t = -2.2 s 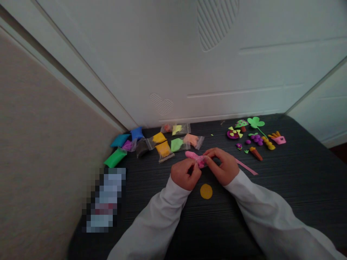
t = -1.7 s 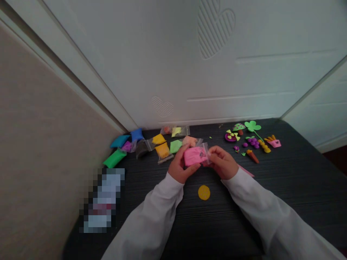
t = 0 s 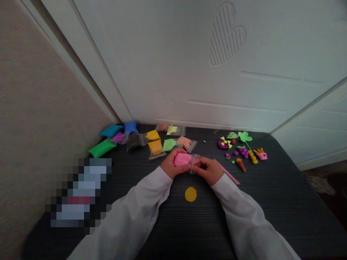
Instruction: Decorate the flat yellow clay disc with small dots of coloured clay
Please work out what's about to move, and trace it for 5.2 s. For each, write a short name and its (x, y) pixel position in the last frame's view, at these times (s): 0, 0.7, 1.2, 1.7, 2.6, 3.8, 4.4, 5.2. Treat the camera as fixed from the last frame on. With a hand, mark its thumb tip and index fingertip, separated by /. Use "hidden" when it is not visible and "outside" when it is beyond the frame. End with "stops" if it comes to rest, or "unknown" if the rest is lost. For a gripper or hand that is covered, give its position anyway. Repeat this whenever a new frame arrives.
bag of pink clay: (185, 161) (183, 160) (184, 162) (182, 165) (180, 162) (178, 159) (179, 159) (181, 167)
left hand: (192, 167)/(186, 155) (191, 164)/(184, 153) (187, 162)/(182, 154) (188, 165)/(185, 158) (185, 162)/(182, 155) (183, 158)/(180, 151) (183, 160)/(180, 152) (186, 165)/(184, 160)
right hand: (192, 168)/(192, 168) (193, 165)/(190, 160) (196, 164)/(192, 162) (194, 166)/(192, 165) (204, 157)/(206, 153) (211, 153)/(211, 154) (203, 156)/(204, 156) (195, 166)/(189, 168)

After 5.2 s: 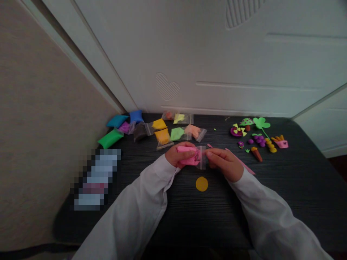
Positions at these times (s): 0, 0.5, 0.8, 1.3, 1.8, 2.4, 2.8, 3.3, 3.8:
bag of pink clay: (190, 156) (192, 159) (194, 158) (195, 157) (194, 156) (196, 158) (191, 152) (199, 156) (200, 158)
right hand: (206, 156)/(199, 157) (203, 160)/(202, 165) (200, 162)/(207, 162) (205, 155)/(206, 159) (205, 155)/(205, 159) (203, 164)/(205, 164) (206, 156)/(202, 161) (210, 150)/(208, 149) (207, 155)/(206, 153)

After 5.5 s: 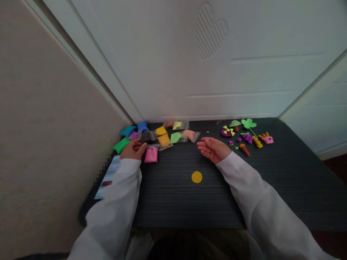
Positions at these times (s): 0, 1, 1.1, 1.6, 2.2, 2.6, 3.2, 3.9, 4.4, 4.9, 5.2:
right hand: (205, 141)/(203, 140) (195, 149)/(194, 151) (195, 149)/(194, 151) (195, 149)/(193, 152) (195, 153)/(191, 148) (195, 153)/(193, 151) (195, 157)/(194, 154) (196, 153)/(192, 149) stops

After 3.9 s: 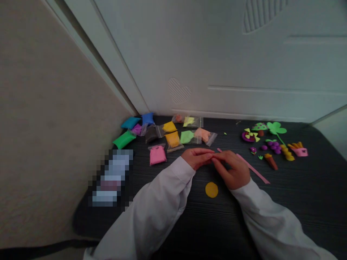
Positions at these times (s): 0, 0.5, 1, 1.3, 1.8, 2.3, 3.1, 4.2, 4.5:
left hand: (212, 157)/(213, 152) (209, 150)/(211, 150) (210, 153)/(206, 153) (211, 152)/(210, 152) (210, 154)/(208, 148) (213, 155)/(209, 144) (213, 154)/(211, 145) (213, 158)/(213, 149) (214, 159)/(214, 149)

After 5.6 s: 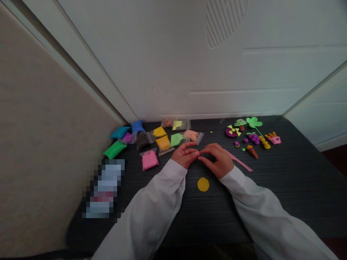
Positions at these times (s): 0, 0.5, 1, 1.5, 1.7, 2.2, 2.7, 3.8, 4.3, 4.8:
left hand: (199, 154)/(195, 145) (200, 153)/(197, 146) (200, 154)/(198, 147) (200, 154)/(198, 151) (201, 154)/(200, 151) (202, 155)/(200, 149) (201, 155)/(199, 148) (199, 153)/(196, 145) (200, 155)/(198, 147) (201, 156)/(199, 151)
right hand: (201, 159)/(201, 154) (204, 157)/(201, 154) (204, 157)/(200, 154) (203, 157)/(201, 155) (205, 156)/(203, 153) (204, 157)/(203, 154) (204, 157)/(201, 153) (205, 156)/(203, 154) (203, 157)/(199, 153) (208, 153)/(205, 150)

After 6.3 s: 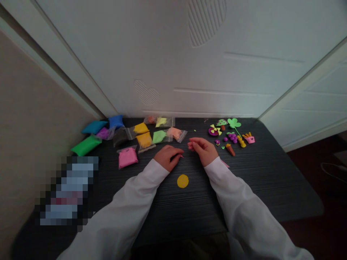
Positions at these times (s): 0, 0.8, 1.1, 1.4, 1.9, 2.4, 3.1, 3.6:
small piece of pink clay: (190, 144) (183, 150) (183, 151) (183, 152) (182, 152) (182, 152) (186, 148) (184, 152)
right hand: (191, 142)/(190, 139) (183, 152)/(183, 156) (183, 152)/(183, 157) (184, 153)/(182, 157) (183, 153)/(182, 156) (183, 153)/(182, 154) (187, 149)/(187, 150) (184, 152)/(184, 154)

